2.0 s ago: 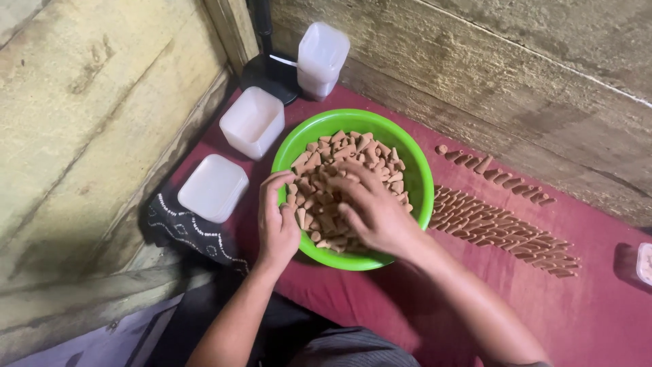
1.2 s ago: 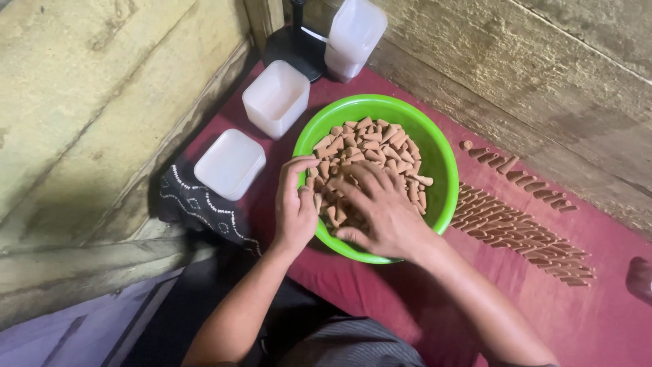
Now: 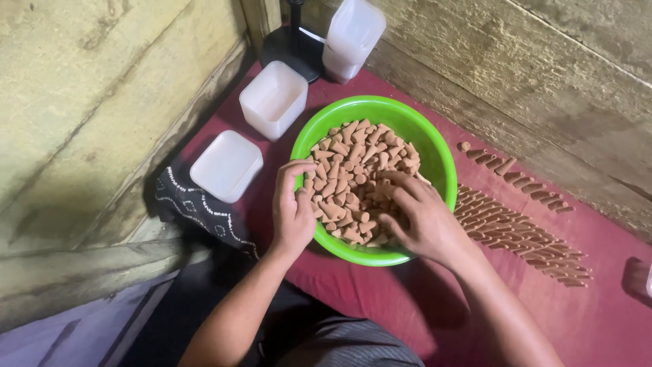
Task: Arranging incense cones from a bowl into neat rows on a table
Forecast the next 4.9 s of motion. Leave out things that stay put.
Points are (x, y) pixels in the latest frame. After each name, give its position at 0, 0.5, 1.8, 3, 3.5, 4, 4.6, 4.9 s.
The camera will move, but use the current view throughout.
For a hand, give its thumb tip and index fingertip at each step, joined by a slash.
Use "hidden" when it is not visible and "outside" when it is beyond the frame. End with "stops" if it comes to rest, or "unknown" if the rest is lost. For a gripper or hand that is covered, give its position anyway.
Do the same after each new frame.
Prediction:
tan incense cone: hidden hidden hidden hidden hidden (359, 184) (383, 204) (385, 204)
left hand: (298, 189)/(314, 167) (299, 190)/(306, 162) (334, 188)/(357, 177) (420, 214)/(424, 205) (358, 182)/(370, 173) (354, 185)/(362, 173) (380, 203)/(383, 195) (383, 205)/(387, 198)
right hand: (376, 221)/(378, 191) (324, 212)/(323, 186) (423, 149)/(429, 122) (432, 148)/(428, 121) (408, 221)/(411, 213) (399, 233)/(401, 223) (399, 193)/(397, 175) (395, 200)/(398, 174)

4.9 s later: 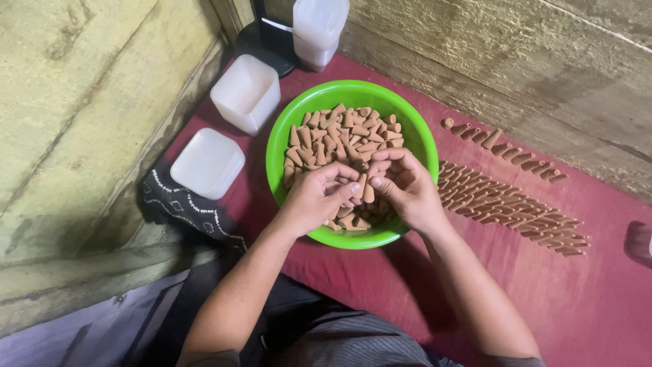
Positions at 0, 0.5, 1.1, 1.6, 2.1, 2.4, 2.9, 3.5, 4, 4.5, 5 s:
tan incense cone: (369, 192) (415, 156) (417, 156) (403, 150) (401, 150) (402, 150) (415, 240) (500, 271) (513, 232) hidden hidden
tan incense cone: hidden hidden hidden (396, 151) (395, 152) (395, 152) (354, 182) (475, 255) (505, 229) stops
left hand: (358, 186)/(363, 180) (341, 165)/(339, 147) (380, 157)/(374, 155) (392, 151)/(400, 145) (392, 154)/(400, 147) (395, 154)/(401, 147) (349, 191)/(358, 171) (479, 261)/(480, 253) (507, 233)/(506, 228) (494, 226)/(495, 222) (498, 228)/(500, 222)
right hand: (372, 181)/(373, 155) (428, 147)/(424, 136) (427, 149)/(430, 134) (406, 156)/(421, 130) (403, 157)/(417, 132) (402, 157)/(414, 133) (416, 246)/(413, 235) (505, 273)/(508, 265) (513, 234)/(518, 229) (506, 230)/(508, 228) (509, 234)/(513, 225)

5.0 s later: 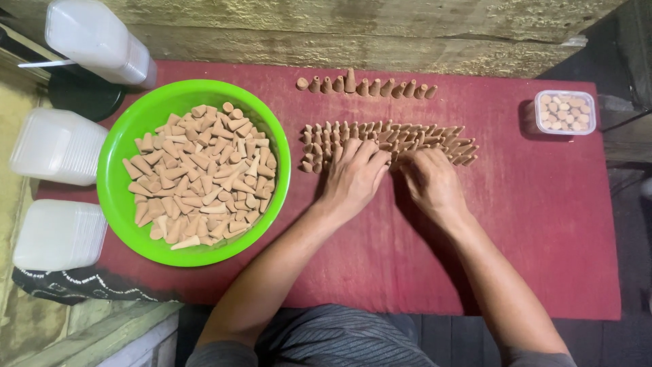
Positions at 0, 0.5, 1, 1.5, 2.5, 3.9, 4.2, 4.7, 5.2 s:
left hand: (386, 169)/(384, 163) (380, 173)/(377, 171) (380, 172)/(377, 168) (342, 207)/(342, 209) (132, 229)/(89, 201) (125, 230)/(110, 205) (125, 231)/(117, 208) (124, 233)/(120, 210) (127, 232)/(126, 210)
right hand: (403, 169)/(401, 160) (403, 166)/(402, 163) (398, 168)/(403, 159) (400, 173)/(410, 179) (138, 172)/(135, 144) (163, 229)/(150, 201) (211, 236)/(175, 214) (169, 161)/(165, 156) (168, 162)/(169, 159)

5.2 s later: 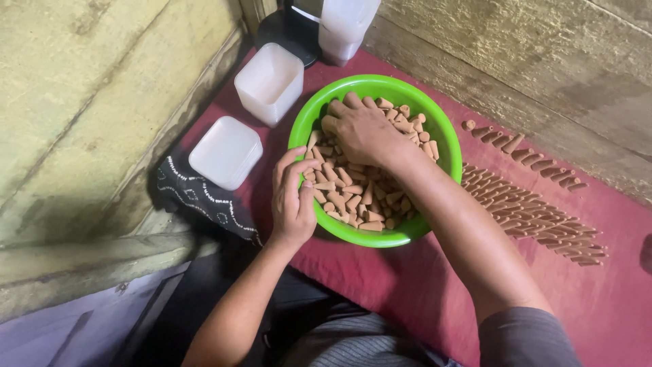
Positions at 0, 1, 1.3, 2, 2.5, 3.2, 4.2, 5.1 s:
tan incense cone: hidden (399, 154) (389, 139) hidden hidden hidden hidden hidden
tan incense cone: hidden hidden hidden hidden hidden hidden (385, 178) (397, 187)
tan incense cone: hidden hidden hidden hidden hidden hidden (395, 183) (408, 187)
left hand: (305, 182)/(319, 164) (308, 182)/(324, 166) (307, 182)/(327, 169) (373, 198)/(373, 186) (347, 148)/(337, 136) (349, 152)/(338, 137) (381, 183)/(384, 171) (395, 190)/(396, 180)
right hand: (334, 135)/(334, 132) (391, 166)/(395, 147) (396, 152)/(403, 122) (424, 144)/(421, 138) (382, 198)/(393, 161) (385, 181)/(386, 169) (394, 167)/(390, 163) (413, 177)/(414, 162)

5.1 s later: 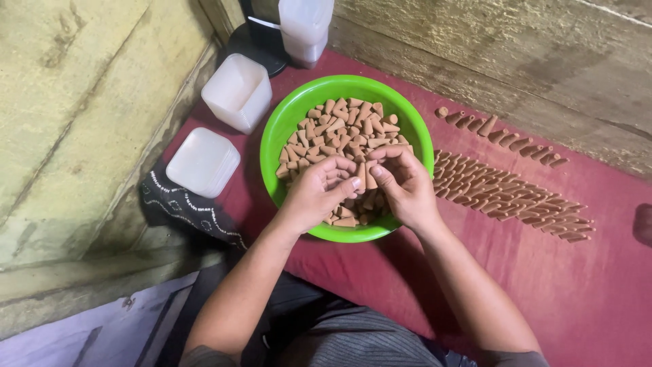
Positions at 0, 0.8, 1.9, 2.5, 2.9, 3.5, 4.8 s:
tan incense cone: (361, 178) (332, 163) (328, 160) (318, 157) (316, 159) (318, 161) (310, 188)
left hand: (359, 181)/(360, 171) (328, 167)/(330, 153) (326, 164)/(325, 148) (315, 167)/(316, 148) (311, 167)/(312, 148) (313, 166)/(314, 148) (312, 190)/(315, 178)
right hand: (374, 166)/(374, 152) (364, 185)/(366, 169) (373, 156)/(369, 152) (388, 174)/(383, 166) (362, 162)/(347, 149) (340, 190)/(340, 172) (371, 219)/(370, 211)

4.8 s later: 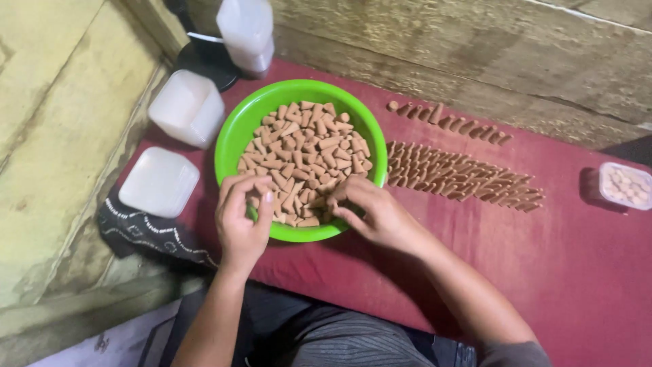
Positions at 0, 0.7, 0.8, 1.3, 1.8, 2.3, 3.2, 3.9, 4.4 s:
tan incense cone: (265, 190) (444, 235) (461, 227) (475, 197) hidden hidden hidden hidden hidden
tan incense cone: (331, 207) (482, 262) (492, 246) (484, 203) (477, 201) hidden hidden hidden hidden
left hand: (267, 192)/(269, 180) (441, 243)/(447, 235) (459, 233)/(463, 225) (468, 201)/(468, 196) (463, 200)/(463, 195) (467, 204)/(468, 194) (311, 270)/(323, 274) (256, 206)/(256, 170) (325, 211)/(340, 176)
right hand: (329, 212)/(327, 205) (482, 266)/(483, 258) (492, 250)/(496, 242) (485, 205)/(490, 199) (481, 209)/(485, 201) (482, 208)/(488, 200) (375, 202)/(372, 190) (271, 205)/(251, 162) (324, 242)/(319, 230)

